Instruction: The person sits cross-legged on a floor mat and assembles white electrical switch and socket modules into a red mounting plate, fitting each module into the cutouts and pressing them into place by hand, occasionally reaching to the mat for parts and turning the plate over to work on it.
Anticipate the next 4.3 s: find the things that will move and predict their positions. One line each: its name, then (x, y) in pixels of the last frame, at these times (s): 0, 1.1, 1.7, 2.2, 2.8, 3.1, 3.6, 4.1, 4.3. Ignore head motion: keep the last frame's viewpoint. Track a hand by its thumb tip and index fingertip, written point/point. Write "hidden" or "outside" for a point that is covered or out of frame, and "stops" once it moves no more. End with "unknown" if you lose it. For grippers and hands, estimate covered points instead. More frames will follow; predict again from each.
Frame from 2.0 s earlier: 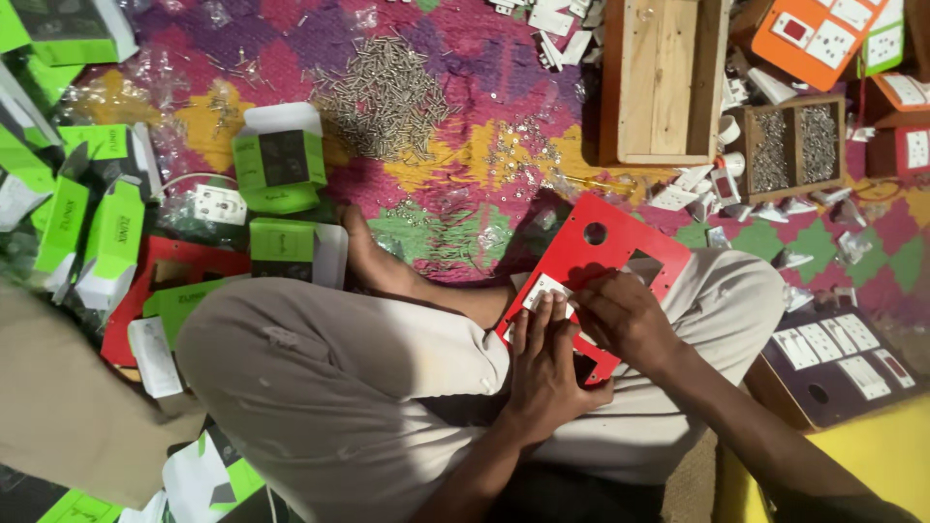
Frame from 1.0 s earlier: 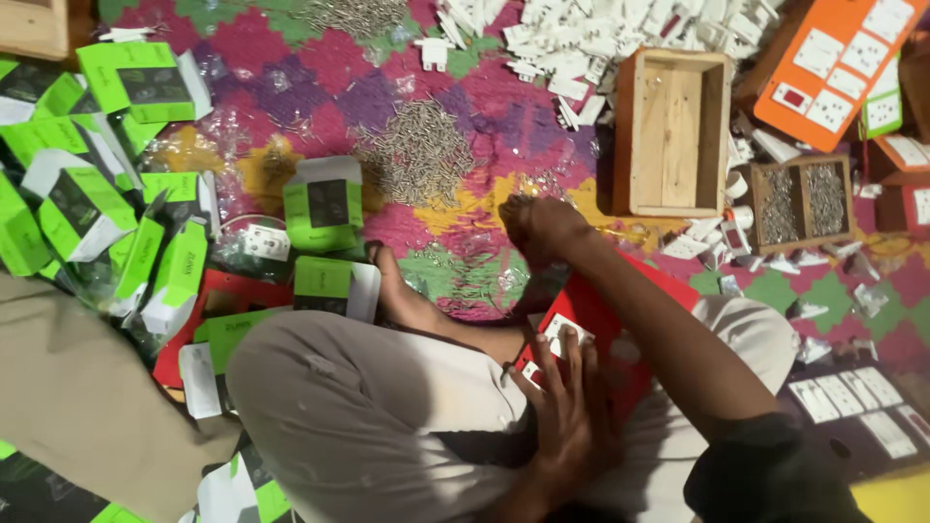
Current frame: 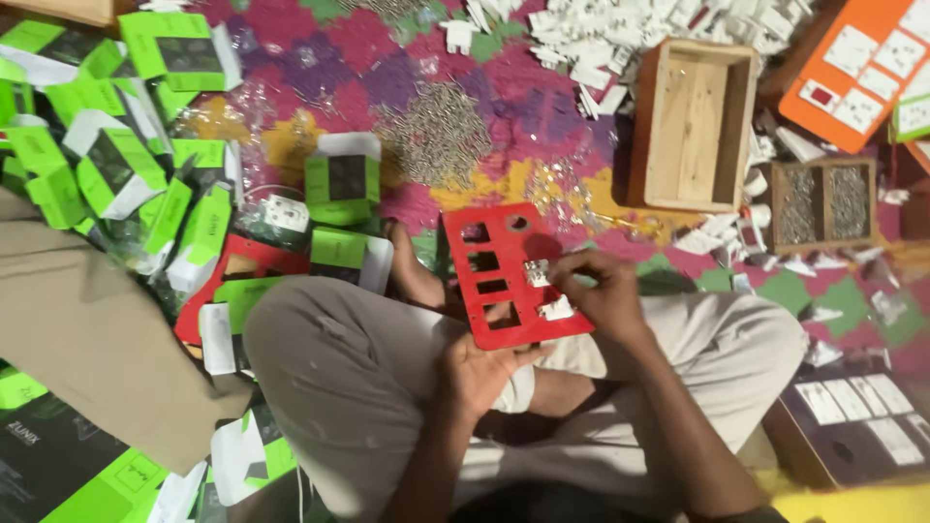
red mounting plate with white modules: (514, 275) (535, 276) (566, 320) (579, 330) (579, 348) (574, 334) (574, 329) (583, 321) (583, 322)
left hand: (483, 332)/(512, 310) (527, 388)/(510, 309) (555, 422)/(547, 339) (569, 417)/(573, 358) (585, 414)/(591, 364) (581, 402)/(574, 356) (562, 422)/(570, 360) (577, 415)/(581, 355) (578, 415)/(580, 353)
right hand: (558, 273)/(558, 268) (533, 299)/(530, 290) (556, 328)/(549, 322) (702, 188)/(690, 185) (444, 179)/(444, 172) (525, 204)/(519, 195) (597, 352)/(585, 344) (590, 331)/(587, 331) (586, 336)/(584, 336)

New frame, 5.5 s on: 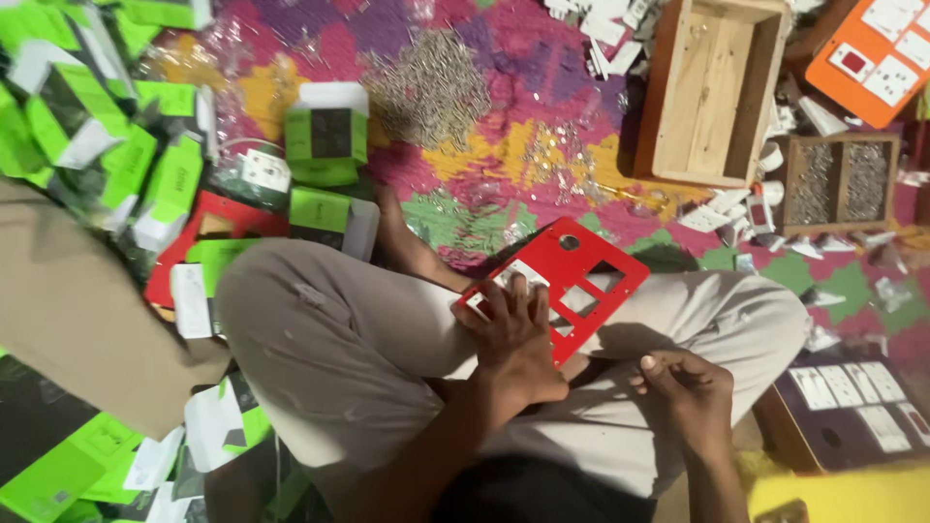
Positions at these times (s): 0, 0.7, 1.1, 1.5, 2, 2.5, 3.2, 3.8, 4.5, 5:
red mounting plate with white modules: (552, 295) (496, 217) (508, 239) (518, 239) (534, 244) (538, 251) (545, 252) (507, 351) (499, 363) (503, 364)
left hand: (570, 372)/(531, 289) (443, 285)/(454, 261) (476, 270)/(491, 270) (488, 267)/(528, 249) (502, 279)/(518, 269) (509, 277)/(526, 265) (514, 277)/(537, 265) (506, 380)/(511, 358) (503, 404)/(512, 381) (509, 412)/(515, 402)
right hand: (647, 362)/(643, 363) (525, 216)/(521, 209) (530, 227)/(526, 231) (532, 246)/(532, 240) (545, 249)/(545, 247) (553, 241)/(550, 236) (564, 248)/(559, 244) (521, 357)/(519, 349) (526, 383)/(520, 371) (527, 382)/(522, 366)

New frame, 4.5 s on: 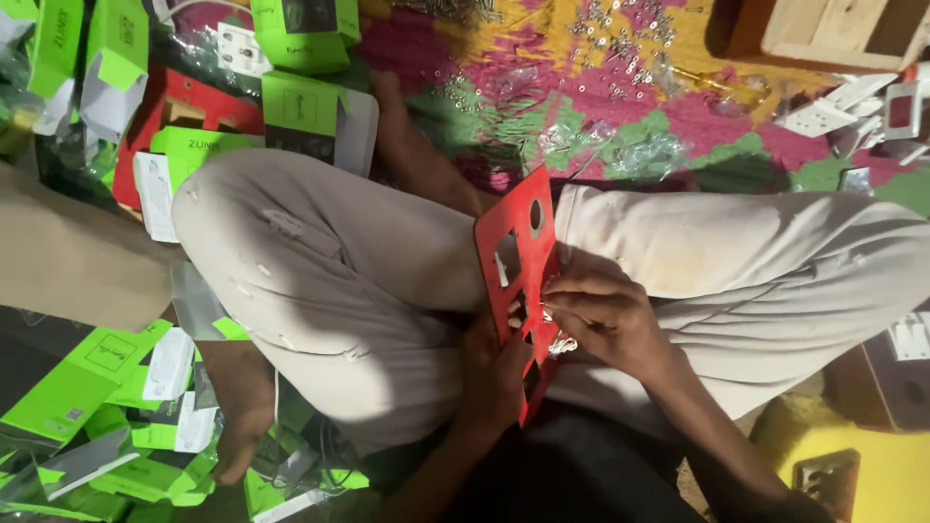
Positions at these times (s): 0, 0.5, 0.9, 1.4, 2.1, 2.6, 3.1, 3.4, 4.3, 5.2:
red mounting plate with white modules: (526, 291) (530, 291) (537, 292) (540, 290) (545, 291) (550, 289) (545, 287) (547, 287) (538, 288) (528, 286)
left hand: (527, 335)/(540, 311) (534, 344)/(541, 333) (549, 340)/(558, 311) (546, 342)/(562, 321) (554, 337)/(570, 325) (559, 343)/(574, 309) (555, 343)/(571, 310) (559, 341)/(573, 322) (541, 337)/(554, 310) (530, 323)/(533, 300)
right hand: (555, 313)/(549, 300) (557, 312)/(552, 295) (573, 313)/(565, 299) (571, 312)/(566, 296) (568, 308)/(566, 293) (569, 306)/(571, 291) (567, 307)/(566, 295) (565, 295)/(570, 286) (565, 304)/(566, 288) (565, 307)/(557, 293)

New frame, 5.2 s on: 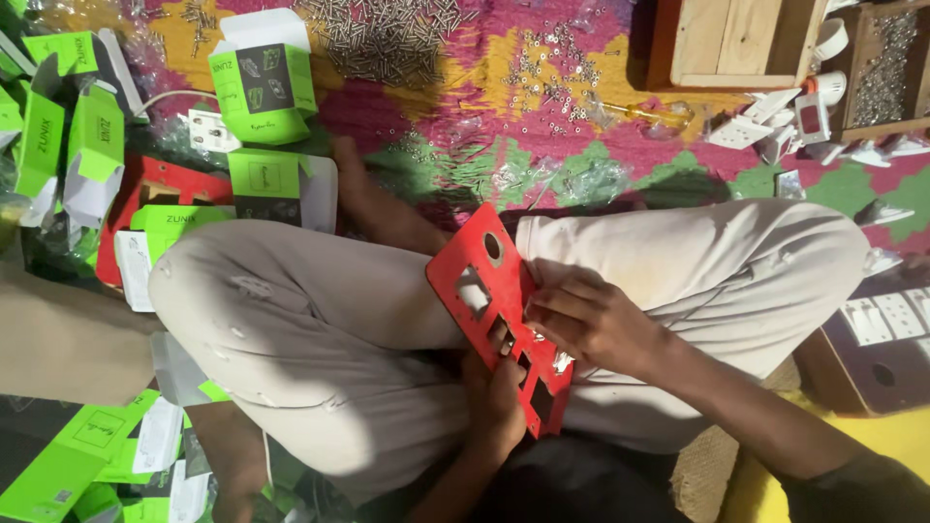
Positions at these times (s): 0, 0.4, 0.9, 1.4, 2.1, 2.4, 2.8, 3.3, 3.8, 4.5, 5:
red mounting plate with white modules: (507, 315) (515, 312) (517, 316) (523, 313) (528, 316) (538, 314) stops
left hand: (514, 351)/(513, 328) (524, 348)/(528, 324) (528, 344)/(534, 326) (533, 354)/(540, 325) (539, 357)/(537, 339) (549, 355)/(551, 333) (550, 358)/(546, 356) (562, 358)/(551, 357) (560, 360)/(553, 360) (560, 354)/(551, 350) (566, 358)/(555, 348)
right hand: (544, 331)/(534, 318) (569, 343)/(543, 315) (565, 348)/(551, 325) (577, 319)/(570, 304) (533, 83)/(557, 75) (549, 70)/(554, 52) (601, 182)/(599, 191) (571, 321)/(563, 309) (577, 324)/(569, 312) (561, 313)/(562, 309) (562, 296)/(573, 309)

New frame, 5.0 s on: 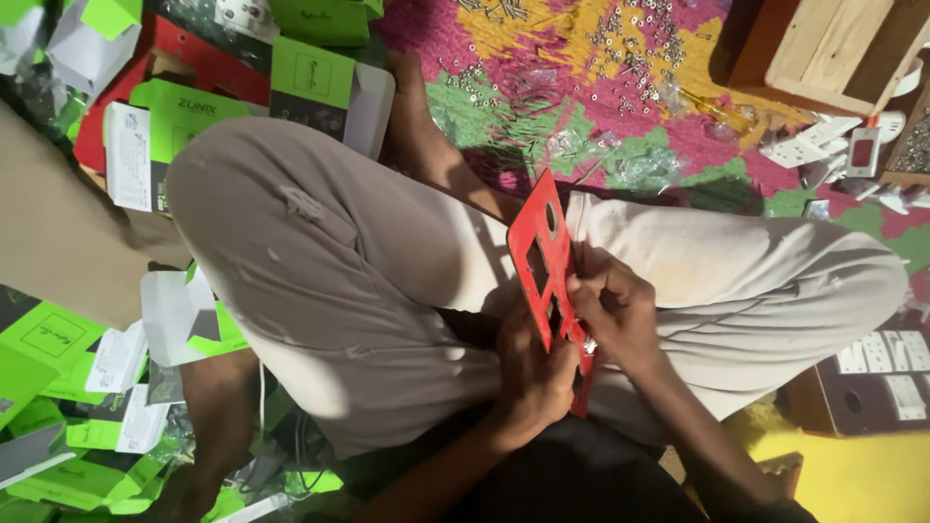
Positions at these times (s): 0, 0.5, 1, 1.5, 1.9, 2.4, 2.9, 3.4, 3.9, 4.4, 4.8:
red mounting plate with white modules: (552, 291) (553, 288) (553, 289) (550, 288) (549, 283) (572, 214) (573, 209) (563, 259) (545, 197) (563, 195) (554, 199)
left hand: (576, 342)/(567, 330) (564, 333)/(568, 308) (571, 337)/(571, 316) (558, 332)/(569, 307) (583, 327)/(557, 258) (570, 293)/(559, 236) (554, 284)/(553, 251) (538, 287)/(520, 255) (507, 227)/(503, 205) (560, 251)/(527, 208) (550, 290)/(503, 197)
right hand: (574, 280)/(582, 295) (573, 301)/(575, 296) (576, 280)/(577, 291) (582, 300)/(575, 286) (558, 331)/(560, 275) (630, 249)/(579, 222) (613, 241)/(558, 225) (581, 262)/(561, 258) (670, 207)/(617, 198) (689, 307)/(611, 240) (627, 286)/(562, 262)

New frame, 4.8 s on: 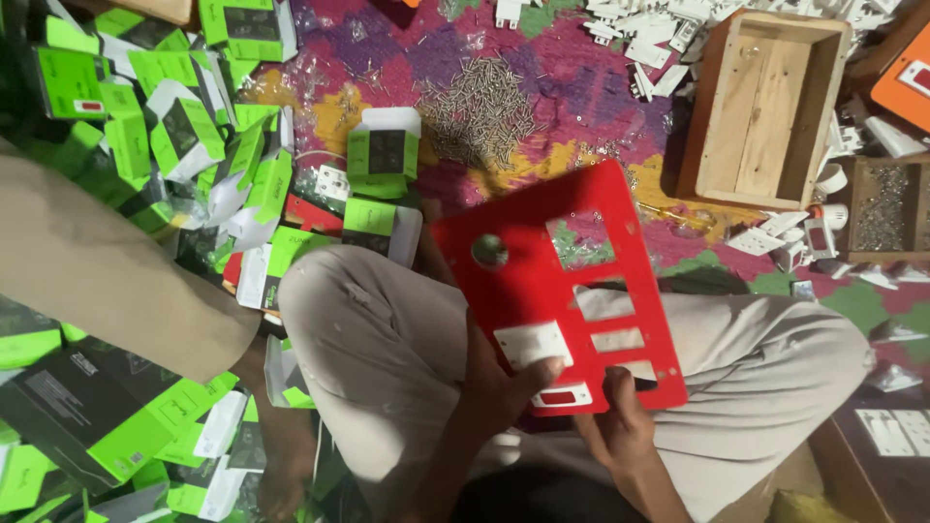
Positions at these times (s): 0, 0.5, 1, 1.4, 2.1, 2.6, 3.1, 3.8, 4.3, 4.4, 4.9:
red mounting plate with white modules: (558, 293) (444, 410) (446, 411) (428, 408) (530, 321) (566, 323) (564, 335) (592, 377) (590, 383) (588, 388) (583, 426)
left hand: (554, 366)/(511, 293) (457, 466)/(490, 355) (460, 511)/(504, 403) (504, 442)/(526, 359) (524, 352)/(507, 318) (564, 367)/(538, 341) (541, 364)/(537, 327) (571, 405)/(566, 358) (571, 405)/(564, 352) (568, 404)/(565, 353) (540, 401)/(547, 332)
right hand: (643, 371)/(578, 351) (517, 488)/(513, 429) (510, 450)/(527, 407) (589, 465)/(582, 398) (660, 190)/(668, 176) (480, 148)/(487, 140) (645, 177)/(654, 184) (593, 396)/(591, 391) (583, 436)/(588, 399) (596, 470)/(593, 400) (637, 414)/(645, 402)

